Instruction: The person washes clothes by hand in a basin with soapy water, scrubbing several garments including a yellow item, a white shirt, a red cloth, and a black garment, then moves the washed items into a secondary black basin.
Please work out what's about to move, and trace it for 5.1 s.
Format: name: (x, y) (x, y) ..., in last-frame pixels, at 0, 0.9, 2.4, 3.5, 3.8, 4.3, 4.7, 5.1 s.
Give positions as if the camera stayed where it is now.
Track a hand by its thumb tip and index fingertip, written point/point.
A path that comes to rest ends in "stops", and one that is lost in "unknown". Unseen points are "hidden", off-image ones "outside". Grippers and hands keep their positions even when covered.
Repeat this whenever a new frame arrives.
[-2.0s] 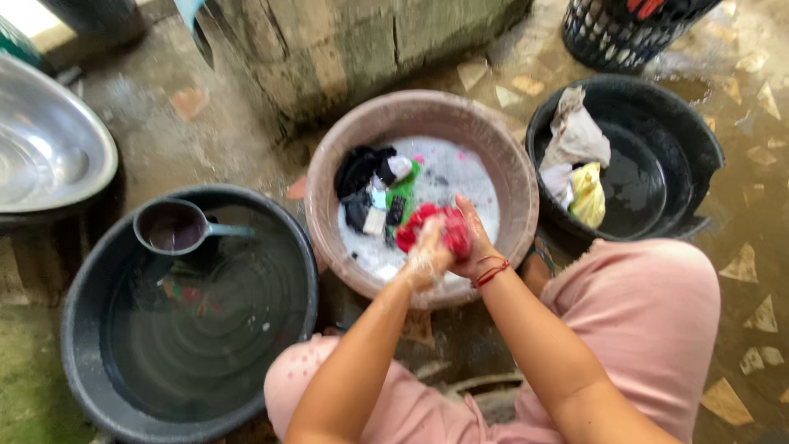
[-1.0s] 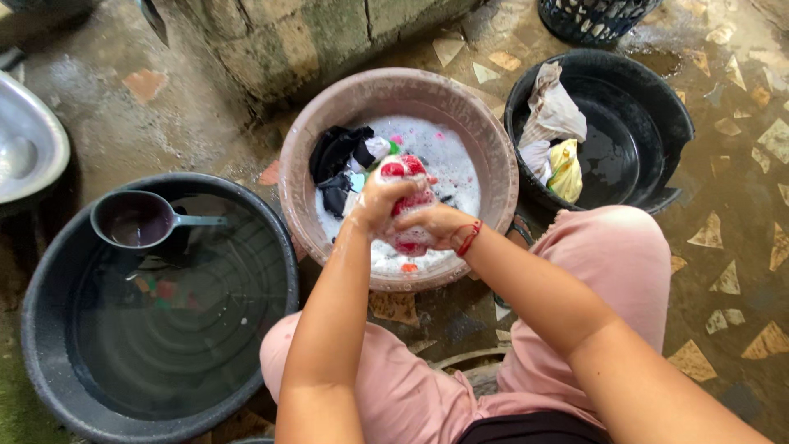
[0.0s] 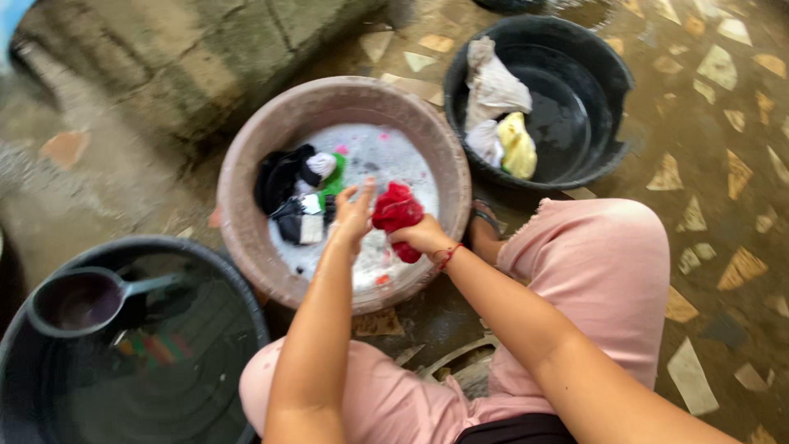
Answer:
red cloth: (397, 215) (552, 93) stops
black garment with straps: (292, 220) (292, 220) (320, 233) (346, 202) (348, 198) (318, 217) (332, 212) (343, 205)
white soap bar: (312, 228) (312, 228) (354, 222) (346, 247) (370, 178) (330, 186) (349, 172) (363, 163)
left hand: (367, 186)/(356, 191) (363, 224)/(362, 228) (337, 230)/(328, 235) (305, 205)/(340, 199) (310, 202)/(336, 189) (308, 209)/(337, 186) (315, 207)/(340, 186) (316, 201)/(345, 181)
right hand: (390, 239)/(391, 223) (465, 149)/(465, 152) (343, 225)/(340, 223) (338, 264)/(335, 238) (361, 160)/(362, 160) (330, 196)/(336, 176) (334, 184)/(335, 178) (354, 168)/(359, 163)

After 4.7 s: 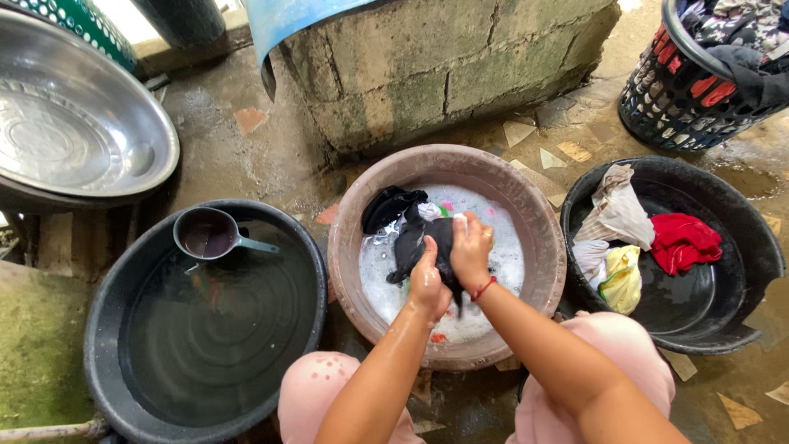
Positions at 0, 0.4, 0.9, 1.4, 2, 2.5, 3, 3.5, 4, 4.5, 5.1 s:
black garment with straps: (432, 249) (445, 248) (444, 232) (441, 272) (458, 229) (452, 271) (448, 221) (434, 261) (451, 289) (452, 296) (405, 279)
white soap bar: (460, 222) (476, 220) (455, 233) (456, 240) (422, 249) (460, 214) (424, 242) (464, 239) hidden hidden (431, 256)
left hand: (421, 238)/(449, 230) (425, 234)/(457, 229) (430, 230)/(463, 230) (409, 223)/(436, 220) (423, 230)/(444, 227) (429, 234)/(457, 224) (418, 230)/(451, 226) (399, 216)/(423, 212) (430, 242)/(459, 238) (432, 259)/(454, 266) (357, 254)/(371, 254)
right hand: (446, 226)/(447, 222) (469, 222)/(473, 219) (450, 241)/(458, 227) (445, 256)/(441, 236) (428, 250)/(424, 234) (453, 220)/(455, 202) (429, 240)/(432, 230) (440, 245)/(439, 235) (442, 233)/(439, 216) (467, 232)/(463, 239) (422, 267)/(422, 273)

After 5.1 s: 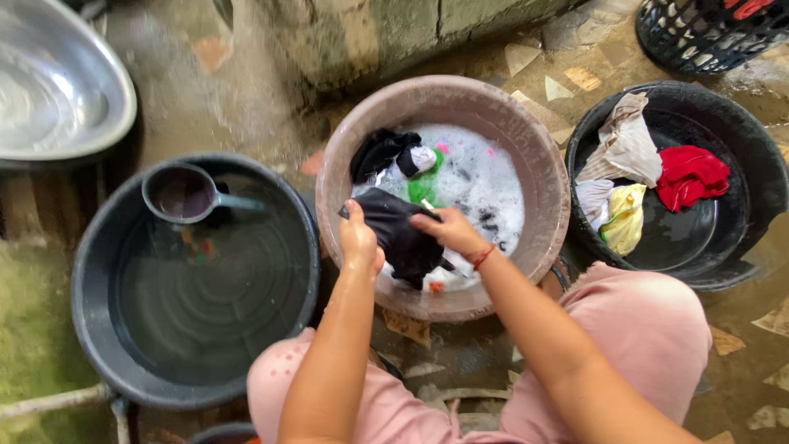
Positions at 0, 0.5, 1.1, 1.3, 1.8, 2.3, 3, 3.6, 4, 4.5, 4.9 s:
black garment with straps: (401, 232) (440, 239) (437, 252) (444, 223) (455, 269) (450, 220) (464, 242) (453, 226) (422, 201) (425, 204) (433, 189)
left hand: (348, 206)/(363, 205) (424, 202)/(438, 206) (441, 210)/(445, 208) (426, 189)/(436, 201) (435, 195)/(448, 194) (436, 192)/(445, 194) (439, 188)/(449, 193) (438, 188)/(444, 186) (387, 185)/(405, 183) (404, 187)/(414, 181) (447, 226)/(437, 221)
right hand: (418, 218)/(419, 224) (438, 184)/(442, 202) (434, 215)/(435, 219) (460, 175)/(459, 174) (428, 195)/(433, 204) (446, 215)/(459, 209) (435, 162)/(449, 179) (450, 158)/(452, 153) (422, 184)/(421, 196) (406, 215)/(412, 218) (435, 163)/(440, 161)

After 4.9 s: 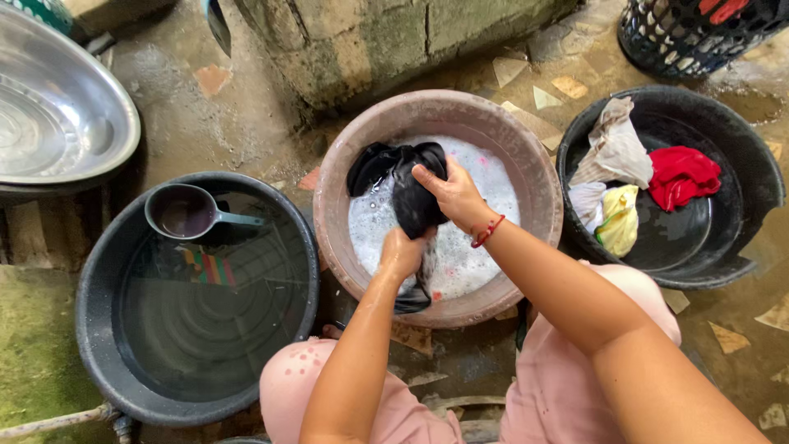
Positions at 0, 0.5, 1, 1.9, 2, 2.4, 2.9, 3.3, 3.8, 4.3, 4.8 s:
black garment with straps: (417, 195) (407, 203) (417, 228) (382, 190) (377, 198) (402, 203) (376, 223) (404, 208) (393, 234) (415, 225) (385, 222)
left hand: (434, 230)/(424, 226) (348, 195)/(357, 179) (404, 203)/(419, 204) (365, 182)/(360, 174) (342, 184)/(353, 178) (389, 189)/(403, 184) (410, 198)/(425, 196) (346, 186)/(371, 175) (398, 198)/(414, 192) (413, 198)/(427, 202) (377, 200)/(386, 197)
right hand: (415, 169)/(421, 168) (446, 183)/(440, 187) (412, 180)/(417, 188) (402, 228)/(409, 194) (417, 225)/(421, 208) (383, 218)/(389, 225) (410, 194)/(414, 198) (425, 229)/(439, 220) (387, 236)/(400, 241) (426, 198)/(424, 205) (415, 233)/(420, 212)

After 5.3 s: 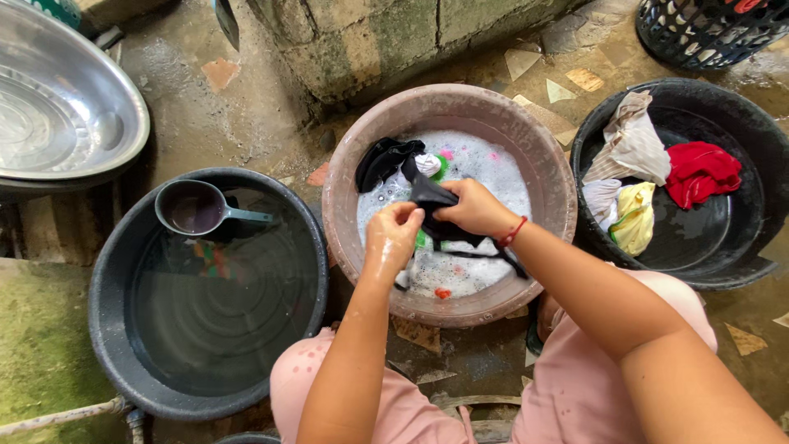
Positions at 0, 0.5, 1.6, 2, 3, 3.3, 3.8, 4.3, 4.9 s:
black garment with straps: (439, 212) (453, 226) (449, 202) (449, 204) stops
left hand: (422, 212)/(414, 205) (444, 214)/(433, 206) (419, 177)/(424, 180) (419, 177)/(423, 180) (423, 174)/(427, 182) (423, 174)/(427, 186) (423, 175)/(427, 184) (423, 176)/(429, 183) (429, 171)/(436, 177)
right hand: (436, 217)/(430, 204) (437, 217)/(448, 205) (446, 162)/(450, 172) (446, 163)/(449, 171) (448, 161)/(455, 174) (448, 161)/(455, 175) (448, 162)/(455, 175) (449, 163)/(456, 177) (453, 156)/(454, 174)

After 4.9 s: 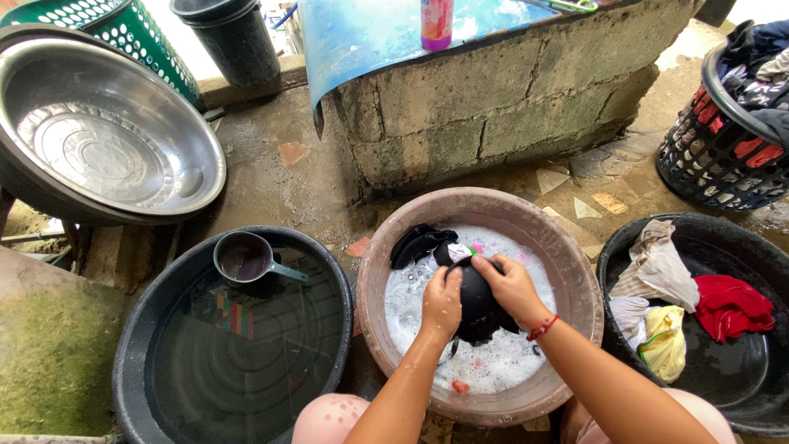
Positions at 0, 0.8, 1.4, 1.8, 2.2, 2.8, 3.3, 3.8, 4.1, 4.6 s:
black garment with straps: (477, 302) (475, 336) (460, 304) (480, 353) (483, 348) (478, 293) (482, 316) (480, 304) (469, 301) (477, 302)
left hand: (458, 267)/(462, 273) (460, 280)/(473, 294) (436, 258)/(446, 273) (458, 274)/(471, 284) (460, 272)/(476, 282) (457, 258)/(461, 261) (461, 273)/(475, 284) (465, 263)/(474, 265) (450, 263)/(448, 263) (467, 265)/(451, 265)
right hand: (480, 257)/(479, 273) (468, 277)/(470, 289) (487, 297)/(495, 302) (463, 275)/(467, 291) (463, 273)/(469, 291) (470, 280)/(474, 272) (467, 262)/(473, 274) (484, 250)/(481, 265) (478, 255)/(480, 276) (484, 246)/(489, 270)

